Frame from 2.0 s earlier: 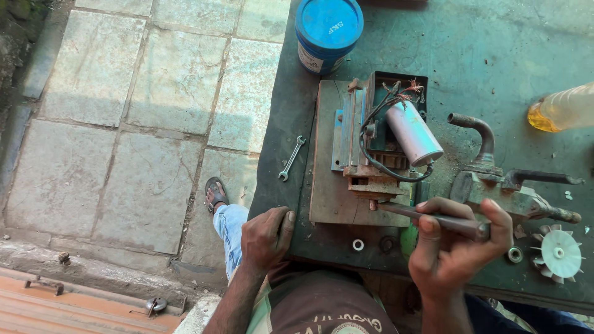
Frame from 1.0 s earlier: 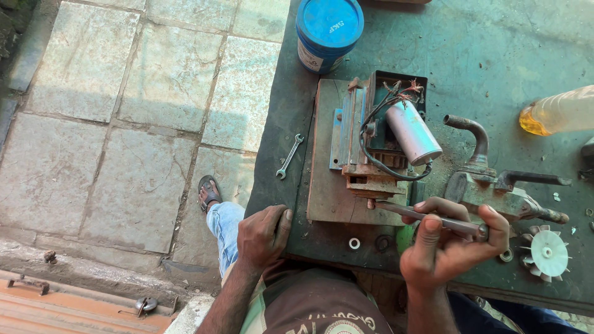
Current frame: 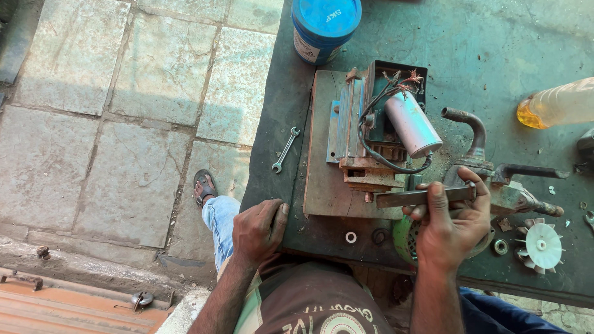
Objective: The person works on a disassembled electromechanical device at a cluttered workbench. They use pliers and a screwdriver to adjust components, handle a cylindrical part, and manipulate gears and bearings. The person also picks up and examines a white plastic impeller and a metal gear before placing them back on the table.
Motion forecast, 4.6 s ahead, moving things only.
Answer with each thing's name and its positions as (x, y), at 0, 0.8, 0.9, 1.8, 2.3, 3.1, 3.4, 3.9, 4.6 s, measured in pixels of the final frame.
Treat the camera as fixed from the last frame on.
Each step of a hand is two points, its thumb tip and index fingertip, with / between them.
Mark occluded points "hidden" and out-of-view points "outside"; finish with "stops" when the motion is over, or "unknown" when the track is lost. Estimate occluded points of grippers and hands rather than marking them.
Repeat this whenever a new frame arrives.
flat metal file: (425, 197) (417, 201) (414, 198) (439, 212) (422, 204) (440, 216) (423, 234) (408, 244) (404, 227)
left hand: (285, 206)/(282, 205) (285, 207)/(282, 205) (286, 206)/(282, 204) (365, 208)/(353, 201) (318, 197)/(320, 191) (286, 193)/(288, 186) stops
right hand: (436, 185)/(459, 169) (430, 188)/(447, 178) (427, 187)/(444, 176) (453, 199)/(475, 188) (434, 190)/(455, 182) (448, 208)/(483, 199) (414, 239)/(459, 243) (401, 250)/(435, 257) (397, 238)/(438, 241)

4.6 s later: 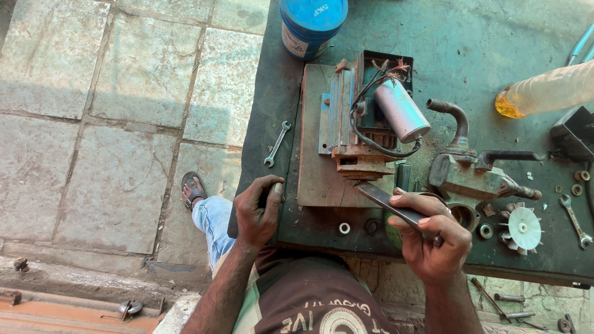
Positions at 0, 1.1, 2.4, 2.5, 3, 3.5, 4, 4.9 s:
flat metal file: (397, 210) (406, 217) (422, 221) (420, 220) (393, 218) (398, 220) (462, 238) (458, 217)
right hand: (391, 221)/(430, 220) (406, 228)/(440, 233) (443, 229)/(451, 223) (440, 231)/(448, 226) (412, 236)/(418, 234) (415, 237)/(421, 234) (469, 262)/(475, 251) (466, 230)/(477, 230)

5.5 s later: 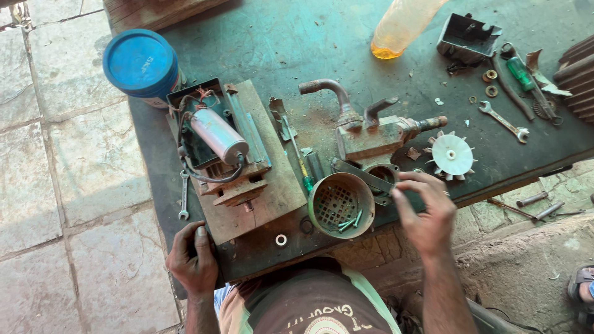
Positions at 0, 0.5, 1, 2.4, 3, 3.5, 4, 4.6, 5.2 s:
flat metal file: (364, 176) (364, 176) (364, 176) (364, 176) (364, 176) (366, 172) (323, 136) (325, 125) (325, 125)
brass toothed impeller: hidden hidden hidden (358, 245) (351, 264) (305, 247) (302, 242) (313, 242) (404, 199)
left hand: (198, 228)/(198, 222) (200, 230)/(200, 225) (203, 231)/(203, 226) (241, 253)/(244, 249) (341, 277)/(340, 256) (299, 261)/(298, 246) (295, 255)/(295, 239) (303, 243)/(314, 232) (332, 258)/(332, 226)
right hand: (395, 191)/(398, 184) (370, 202)/(386, 182) (375, 201)/(377, 187) (372, 255)/(368, 244) (381, 242)/(376, 231) (383, 187)/(390, 170) (327, 156)/(336, 141) (328, 245)/(316, 229) (405, 209)/(405, 198)

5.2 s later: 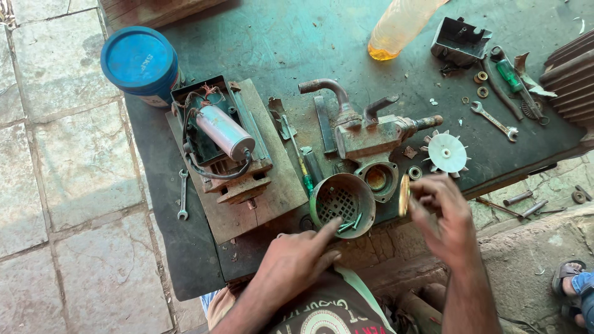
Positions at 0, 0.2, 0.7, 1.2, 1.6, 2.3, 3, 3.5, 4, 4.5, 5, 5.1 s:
brass toothed impeller: (405, 195) (383, 182) (374, 182) (377, 179) (376, 179) (379, 179) (380, 178) (425, 174) (355, 216) (326, 238) (293, 244) (288, 239)
green round fan cover holding bolts: (342, 205) (341, 214) (336, 221) (335, 223) (335, 223) (332, 225) (337, 219) (343, 205) stops
left hand: (335, 255)/(334, 224) (337, 250)/(325, 243) (326, 260)/(315, 250) (321, 259)/(312, 248) (321, 259)/(313, 247) (316, 261)/(314, 237) (327, 257)/(322, 244) (345, 241)/(333, 231) (354, 253)/(345, 211) (319, 253)/(318, 234) (274, 265)/(270, 241) (235, 268)/(233, 247)
right hand: (406, 205)/(406, 194) (395, 186)/(396, 178) (380, 192)/(377, 176) (381, 187)/(383, 174) (379, 187)/(380, 173) (396, 180)/(395, 170) (390, 182)/(388, 166) (432, 177)/(433, 167) (361, 227)/(370, 208) (326, 269)/(326, 224) (292, 267)/(293, 221) (286, 264)/(292, 214)

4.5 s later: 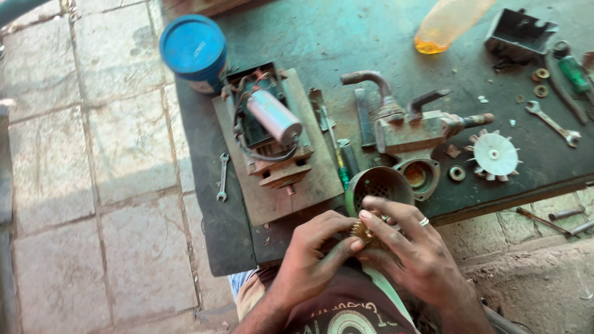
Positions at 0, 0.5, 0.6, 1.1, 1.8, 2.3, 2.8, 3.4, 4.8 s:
brass toothed impeller: (365, 228) (332, 231) (327, 225) (279, 327) outside (290, 243) (291, 202) (294, 195) (300, 201)
left hand: (357, 242)/(357, 223) (313, 248)/(310, 225) (276, 248)/(275, 227) (103, 180)/(119, 175) (132, 151)/(150, 156) (238, 60)/(246, 67) (262, 80)/(254, 92) (257, 79)/(257, 89) (261, 82)/(255, 92)
right hand: (362, 259)/(368, 213) (329, 253)/(334, 208) (323, 250)/(333, 201) outside/(308, 311) outside (267, 257)/(320, 239) (268, 204)/(314, 201) (270, 195)/(315, 192) (270, 204)/(317, 195)

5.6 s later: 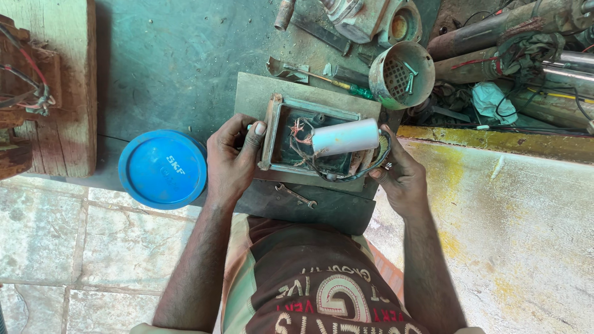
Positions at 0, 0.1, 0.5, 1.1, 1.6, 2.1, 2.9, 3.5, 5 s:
brass toothed impeller: (381, 148) (381, 147) (382, 147) (382, 149) (386, 150) (384, 150) (445, 70) outside outside
right hand: (369, 174)/(385, 129) (369, 173)/(386, 129) (372, 174)/(383, 129) (368, 172)/(384, 131) (409, 156)/(397, 119) (379, 173)/(371, 172) (380, 156)/(378, 161) (387, 164)/(382, 155) (389, 168)/(377, 164)

